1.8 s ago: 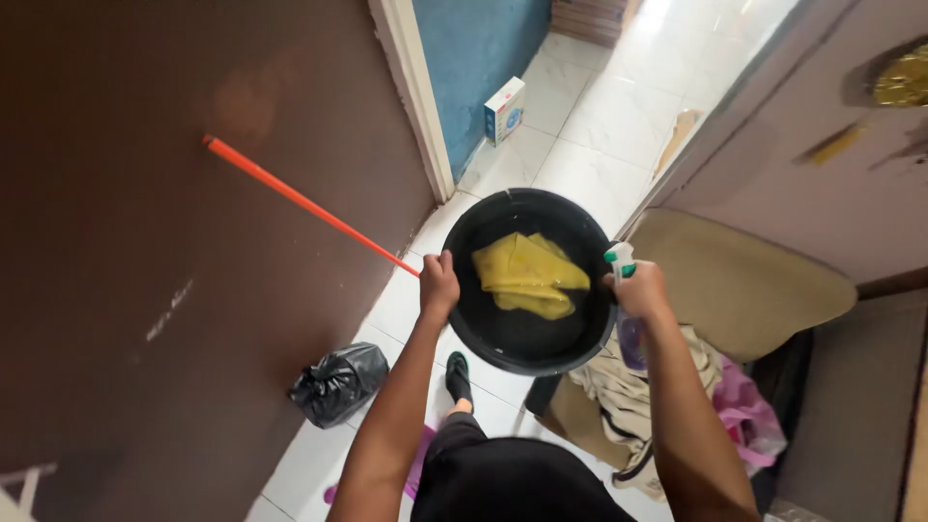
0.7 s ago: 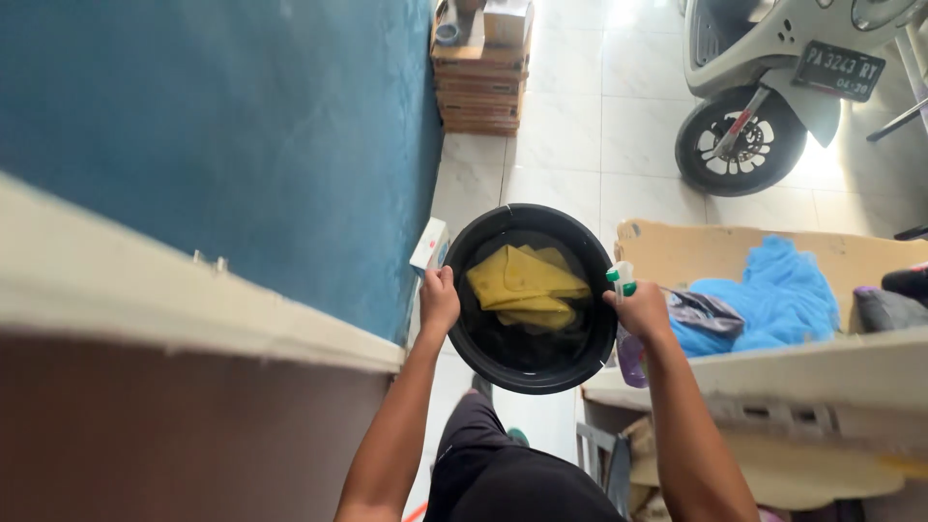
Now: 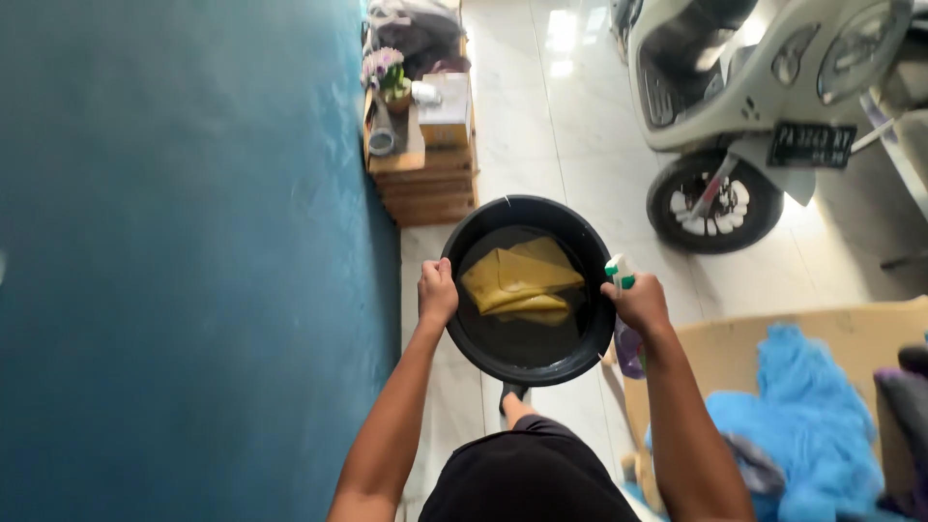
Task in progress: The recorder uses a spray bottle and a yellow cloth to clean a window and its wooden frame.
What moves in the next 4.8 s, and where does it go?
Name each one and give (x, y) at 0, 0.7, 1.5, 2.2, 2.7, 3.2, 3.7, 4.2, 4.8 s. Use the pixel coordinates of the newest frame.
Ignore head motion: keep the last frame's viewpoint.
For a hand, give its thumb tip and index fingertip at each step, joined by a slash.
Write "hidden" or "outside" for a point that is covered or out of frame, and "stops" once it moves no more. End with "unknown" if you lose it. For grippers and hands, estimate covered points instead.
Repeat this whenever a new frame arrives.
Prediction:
black plastic basin: (528, 290) (561, 71) outside outside outside outside outside outside outside
yellow cloth: (522, 281) (557, 73) outside outside outside outside outside outside outside
spray bottle with green nozzle: (626, 319) (636, 94) outside outside outside outside outside outside outside
left hand: (443, 258)/(443, 267) (499, 35)/(495, 51) outside outside outside outside outside outside outside
right hand: (604, 288)/(615, 289) (623, 68)/(634, 70) outside outside outside outside outside outside outside

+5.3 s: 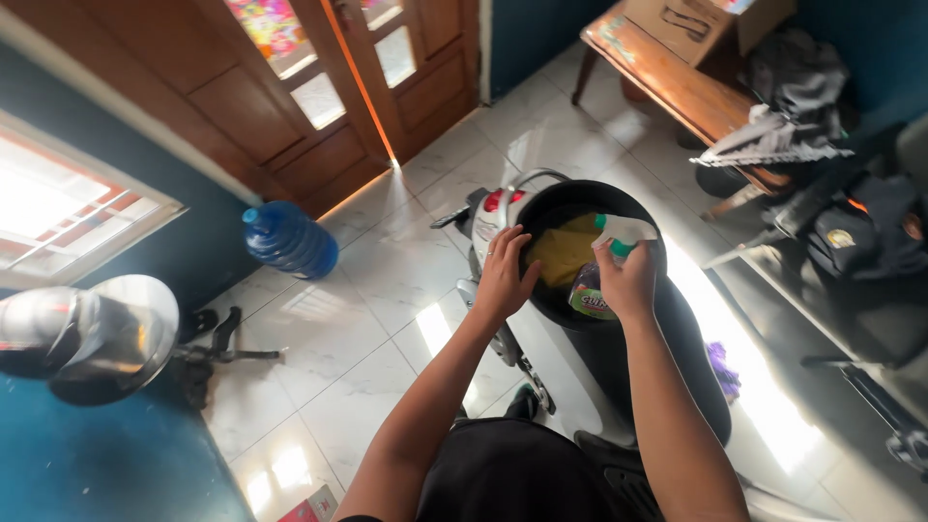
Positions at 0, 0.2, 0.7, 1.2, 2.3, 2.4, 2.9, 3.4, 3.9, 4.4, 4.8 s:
spray bottle with green nozzle: (603, 270) (548, 261) (370, 258) (197, 234) outside outside (8, 264) (45, 265) (84, 273) (98, 272) (98, 272)
left hand: (538, 264)/(528, 235) (498, 260)/(483, 233) (329, 278)/(299, 258) (184, 282)/(143, 273) outside outside outside (2, 275)/outside outside outside outside
right hand: (597, 241)/(610, 232) (538, 234)/(553, 230) (339, 234)/(353, 221) (157, 209)/(168, 195) outside outside outside (28, 262)/(28, 252) (68, 272)/(68, 266) (22, 255)/(34, 244) outside

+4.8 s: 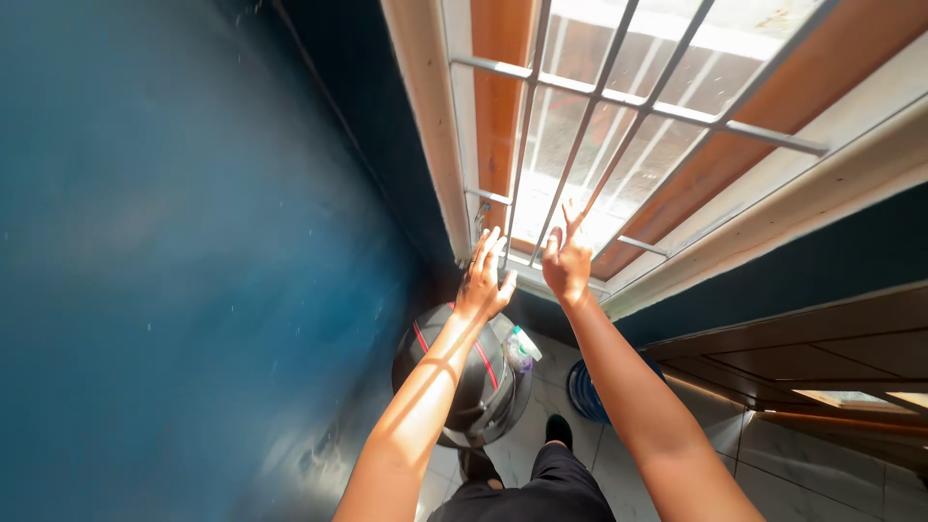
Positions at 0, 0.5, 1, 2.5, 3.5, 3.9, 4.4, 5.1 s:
wood-framed glass window sash: (624, 101) (624, 101) (624, 101) (624, 101) (624, 101) (624, 101) (624, 101) (560, 166)
left hand: (512, 275)/(501, 237) (488, 242)/(485, 209) (482, 231)/(484, 202) (496, 263)/(490, 223) (513, 264)/(506, 225) (515, 262)/(509, 224) (517, 260)/(510, 222) (511, 250)/(508, 212)
right hand: (554, 229)/(567, 201) (521, 196)/(568, 164) (523, 191)/(582, 151) (558, 274)/(565, 260) (551, 285)/(553, 278) (542, 270)/(553, 260) (541, 260)/(549, 262) (532, 264)/(543, 251)

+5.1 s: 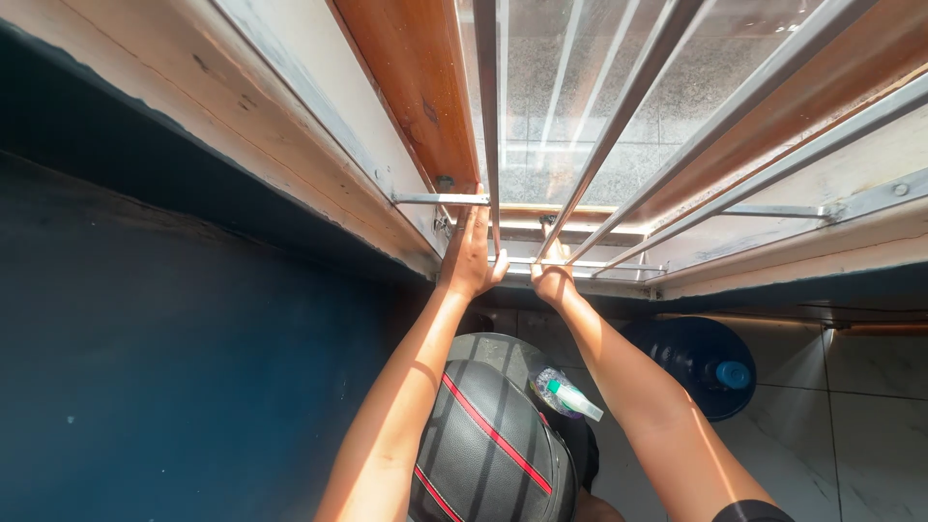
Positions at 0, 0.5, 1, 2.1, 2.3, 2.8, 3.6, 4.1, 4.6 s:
wood-framed glass window sash: (587, 87) outside outside hidden hidden hidden hidden hidden hidden
metal window stay hook: (442, 223) hidden hidden hidden hidden hidden (439, 244) (446, 217) (451, 195)
left hand: (504, 253)/(482, 195) (517, 231)/(468, 140) (517, 228)/(461, 114) (442, 168)/(456, 162) (474, 179)/(465, 167) (505, 14)/outside outside outside outside
right hand: (537, 254)/(547, 230) (572, 268)/(561, 261) (630, 217)/(642, 161) outside outside outside (445, 244)/(434, 233) (433, 183)/(437, 188) (425, 192)/(449, 189)

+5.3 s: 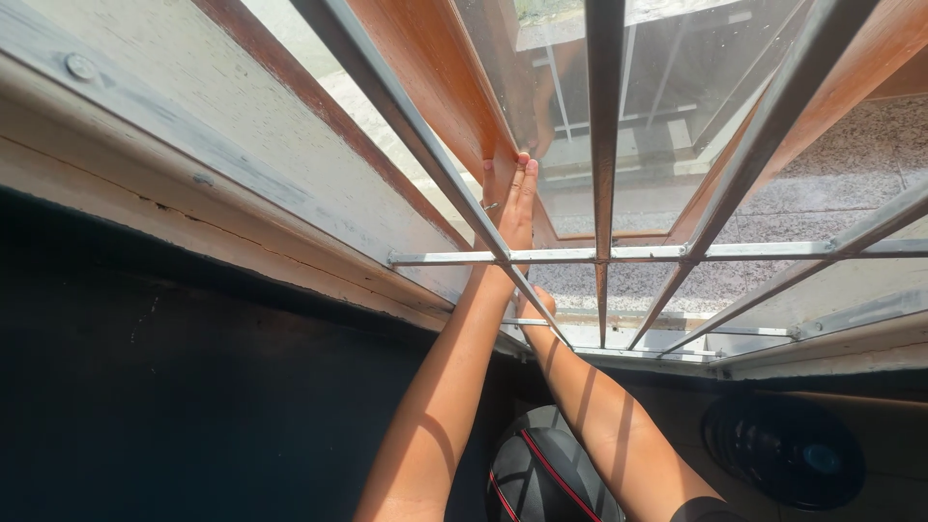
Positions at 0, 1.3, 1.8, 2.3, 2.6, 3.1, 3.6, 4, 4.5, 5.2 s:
wood-framed glass window sash: (631, 94) (621, 103) (632, 104) (624, 99) (623, 109) (619, 109) (614, 110) (615, 110) (603, 106) (600, 155)
metal window stay hook: (525, 278) (530, 276) (527, 277) (528, 256) (530, 257) (529, 256) (526, 250) (526, 250) (524, 255) (527, 272)
left hand: (514, 213)/(531, 161) (519, 221)/(531, 150) (515, 225)/(532, 157) (511, 219)/(535, 152) (511, 228)/(538, 162) (512, 222)/(534, 159) (514, 212)/(530, 161) (514, 208)/(510, 156) (514, 216)/(511, 165) (577, 402)/(555, 365)
right hand: (522, 288)/(519, 293) (523, 290)/(518, 287) (520, 288)/(518, 284) (523, 285)/(525, 279) (518, 275)/(522, 282) (519, 281)/(523, 283) (519, 277)/(520, 278) (518, 276)/(520, 275) (512, 282)/(524, 282) (631, 393)/(629, 372)

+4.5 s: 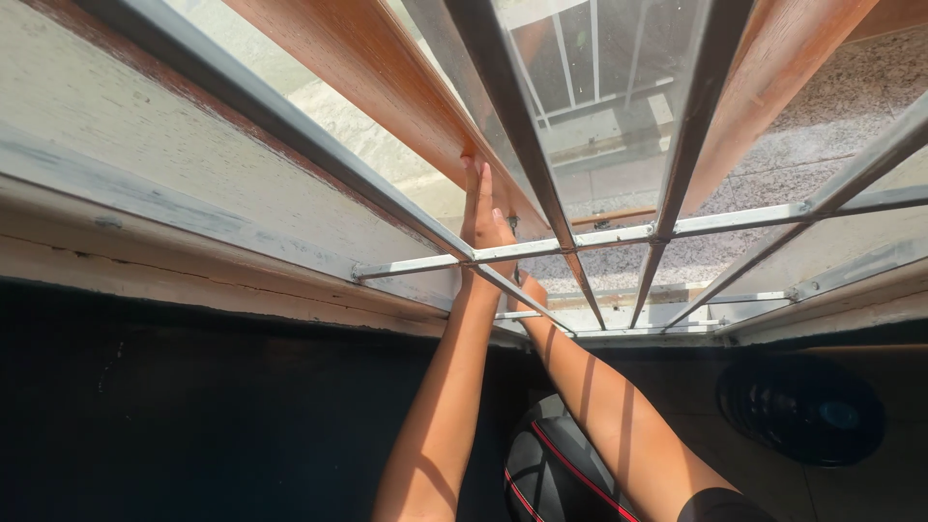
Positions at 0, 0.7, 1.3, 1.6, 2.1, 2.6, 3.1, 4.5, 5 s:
wood-framed glass window sash: (573, 87) (577, 137) stops
left hand: (493, 211)/(483, 160) (578, 391)/(551, 357) outside outside unknown
right hand: (506, 275)/(518, 273) (632, 376)/(628, 355) outside outside unknown

